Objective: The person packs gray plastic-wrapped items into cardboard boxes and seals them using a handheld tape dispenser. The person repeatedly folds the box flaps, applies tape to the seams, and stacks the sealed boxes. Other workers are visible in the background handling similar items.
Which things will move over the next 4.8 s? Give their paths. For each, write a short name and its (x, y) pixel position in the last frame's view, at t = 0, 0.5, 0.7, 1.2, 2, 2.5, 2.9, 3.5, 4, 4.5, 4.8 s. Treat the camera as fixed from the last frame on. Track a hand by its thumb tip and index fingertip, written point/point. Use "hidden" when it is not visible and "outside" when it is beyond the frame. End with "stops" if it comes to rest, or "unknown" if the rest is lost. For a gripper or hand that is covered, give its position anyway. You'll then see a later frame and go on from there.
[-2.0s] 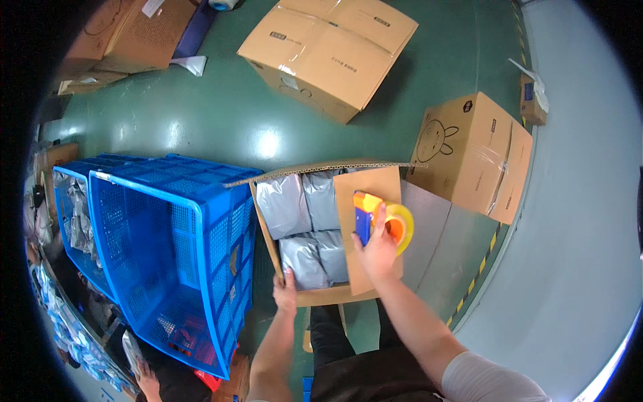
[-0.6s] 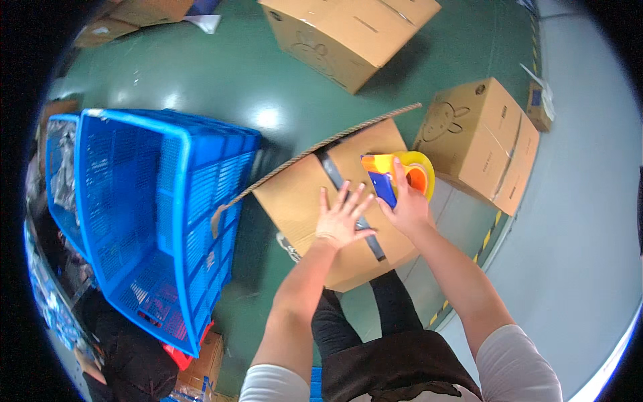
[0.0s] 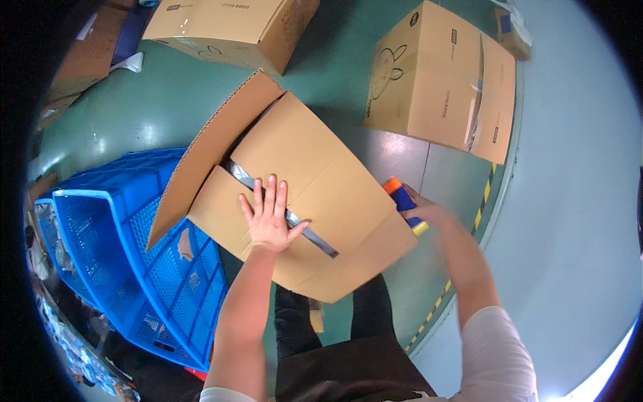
blue and orange tape dispenser with yellow tape roll: (405, 204) (322, 243) (332, 232) (322, 126) (253, 242) (278, 235) (290, 232) (293, 231) (301, 230) (439, 108) (397, 74)
cardboard box of gray packets: (291, 196) (272, 199) (284, 195) (279, 199) (281, 188) (259, 205) (259, 205) (260, 200) (262, 196) (277, 196) (276, 194)
left hand: (306, 224)/(282, 182) (265, 228)/(268, 212) (207, 179)/(187, 146) (305, 258)/(288, 204) (309, 245)/(271, 222) (265, 237)/(276, 231) (242, 258)/(248, 257) (237, 244)/(255, 225) (303, 243)/(263, 225) (312, 240)/(267, 222) (384, 183)/(370, 143)
right hand: (401, 218)/(400, 187) (331, 216)/(335, 212) (327, 187)/(334, 188) (317, 170)/(339, 95) (266, 258)/(244, 221) (294, 251)/(266, 223) (299, 248)/(276, 214) (289, 247)/(285, 213) (285, 253)/(286, 215) (430, 125)/(431, 102) (376, 98)/(371, 85)

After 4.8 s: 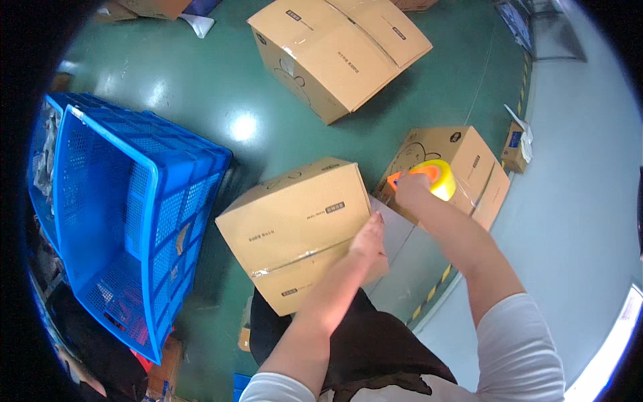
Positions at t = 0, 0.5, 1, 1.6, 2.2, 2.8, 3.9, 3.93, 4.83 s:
blue and orange tape dispenser with yellow tape roll: (427, 180) (399, 191) (421, 223) (314, 271) (322, 289) (293, 234) (345, 331) (340, 323) hidden
left hand: (383, 255)/(384, 221) (395, 259)/(384, 242) (395, 203)/(395, 202) (258, 145)/(261, 146) (268, 221)/(289, 252) (268, 145)/(271, 150) (343, 313)/(347, 308) (343, 310)/(344, 304) (178, 344)/(175, 338)
right hand: (405, 191)/(404, 178) (379, 197)/(381, 183) (419, 226)/(431, 197) (311, 277)/(313, 242) (326, 311)/(332, 259) (291, 248)/(309, 209) (340, 329)/(354, 312) (336, 320)/(350, 307) (285, 273)/(295, 249)

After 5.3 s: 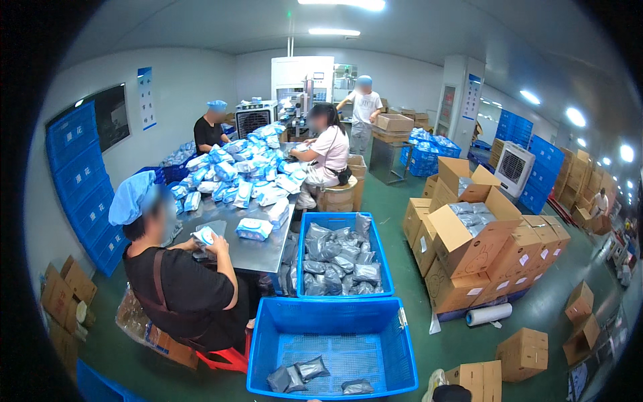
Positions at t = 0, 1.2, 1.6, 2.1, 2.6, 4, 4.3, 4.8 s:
left hand: (323, 386)/(322, 384) (335, 383)/(333, 385) (298, 400)/outside (332, 392)/(331, 385) (314, 393)/(313, 384) outside outside unknown
right hand: (433, 384)/(438, 377) (446, 367)/(448, 361) outside unknown

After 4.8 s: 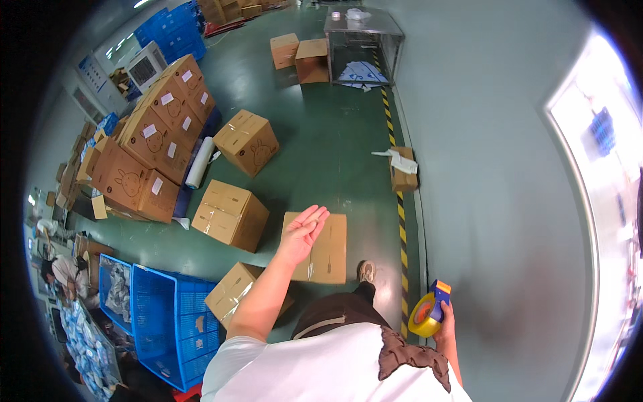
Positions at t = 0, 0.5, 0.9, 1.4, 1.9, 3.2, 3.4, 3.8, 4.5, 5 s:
blue and orange tape dispenser with yellow tape roll: (430, 310) (459, 198) (380, 98) (290, 84) (208, 100) (108, 156) (113, 170) (112, 165) (116, 160) (115, 168)
cardboard box of gray packets: (119, 181) (119, 181) (119, 181) (119, 181) (119, 181) (113, 190) (113, 194) (115, 183) (117, 180) (119, 185)
left hand: (313, 222)/(316, 207) (304, 151)/(308, 153) (290, 190)/(288, 196) (262, 213)/(270, 220) (257, 220)/(262, 223) (129, 220)/(127, 230) (111, 215)/(107, 215) (105, 183)/(102, 179) (114, 178)/(114, 173) (107, 210)/(110, 213)
right hand: (444, 302)/(443, 294) (463, 192)/(459, 191) (375, 92)/(374, 93) (283, 77)/(282, 79) (202, 99)/(201, 102) (102, 158)/(105, 153) (111, 181)/(109, 168) (108, 175)/(111, 159) (114, 162)/(119, 148) (115, 178)/(115, 161)

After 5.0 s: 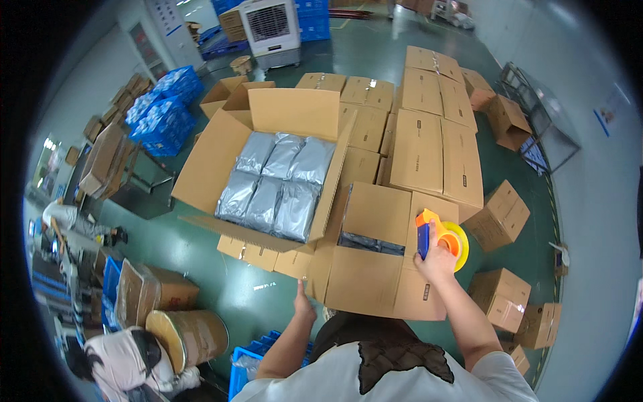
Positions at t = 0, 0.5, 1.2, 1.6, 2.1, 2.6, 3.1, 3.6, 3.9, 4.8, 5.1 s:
blue and orange tape dispenser with yellow tape roll: (440, 240) (449, 243) (448, 240) (443, 250) (445, 254) (443, 248) (458, 249) (473, 243) (471, 242) (472, 239) (465, 274)
cardboard box of gray packets: (380, 251) (397, 260) (395, 274) (388, 289) (388, 292) (405, 282) (406, 287) (415, 269) (415, 274) (424, 274) (420, 274)
left hand: (301, 282)/(303, 286) (335, 296)/(345, 295) (340, 333)/(345, 331) (370, 372)/(351, 351) (293, 280)/(303, 272) (395, 234)/(388, 210) (359, 299)/(347, 272) (389, 285)/(358, 260) (400, 317)/(385, 292) (406, 305)/(428, 272) (410, 305)/(429, 270)
right hand: (421, 256)/(438, 221) (433, 262)/(448, 226) (435, 260)/(440, 225) (431, 270)/(435, 236) (432, 274)/(438, 240) (431, 272)/(434, 239) (443, 267)/(460, 236) (445, 259)/(473, 222) (447, 266)/(471, 224) (447, 251)/(468, 225) (458, 297)/(472, 262)

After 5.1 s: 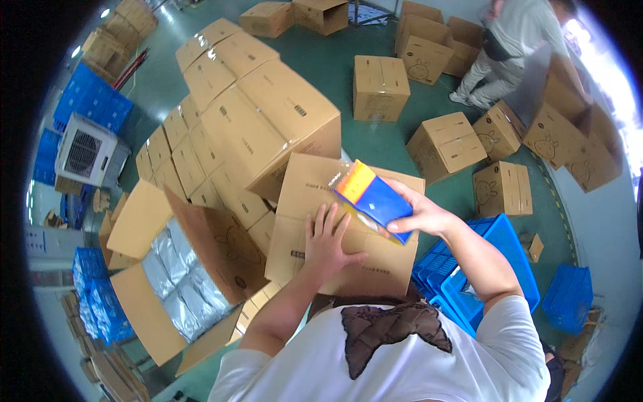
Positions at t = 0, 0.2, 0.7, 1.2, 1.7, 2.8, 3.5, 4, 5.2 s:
blue and orange tape dispenser with yellow tape roll: (374, 201) (366, 226) (352, 227) (364, 232) (365, 232) (360, 226) (451, 255) (441, 260) (386, 245)
cardboard box of gray packets: (344, 227) (343, 227) (336, 231) (336, 231) (336, 231) (340, 227) (353, 228) (344, 226) (360, 223)
left hand: (364, 257)/(348, 215) (357, 251)/(343, 212) (314, 206)/(321, 212) (243, 203)/(245, 209) (247, 201)/(244, 202) (307, 196)/(286, 179) (406, 252)/(405, 213) (403, 274)/(401, 257) (365, 127)/(362, 129)
right hand: (385, 230)/(372, 180) (378, 248)/(361, 209) (361, 242)/(345, 211) (355, 241)/(352, 224) (359, 241)/(356, 223) (331, 229)/(331, 226) (440, 262)/(438, 239) (434, 253)/(441, 245) (386, 242)/(390, 215)

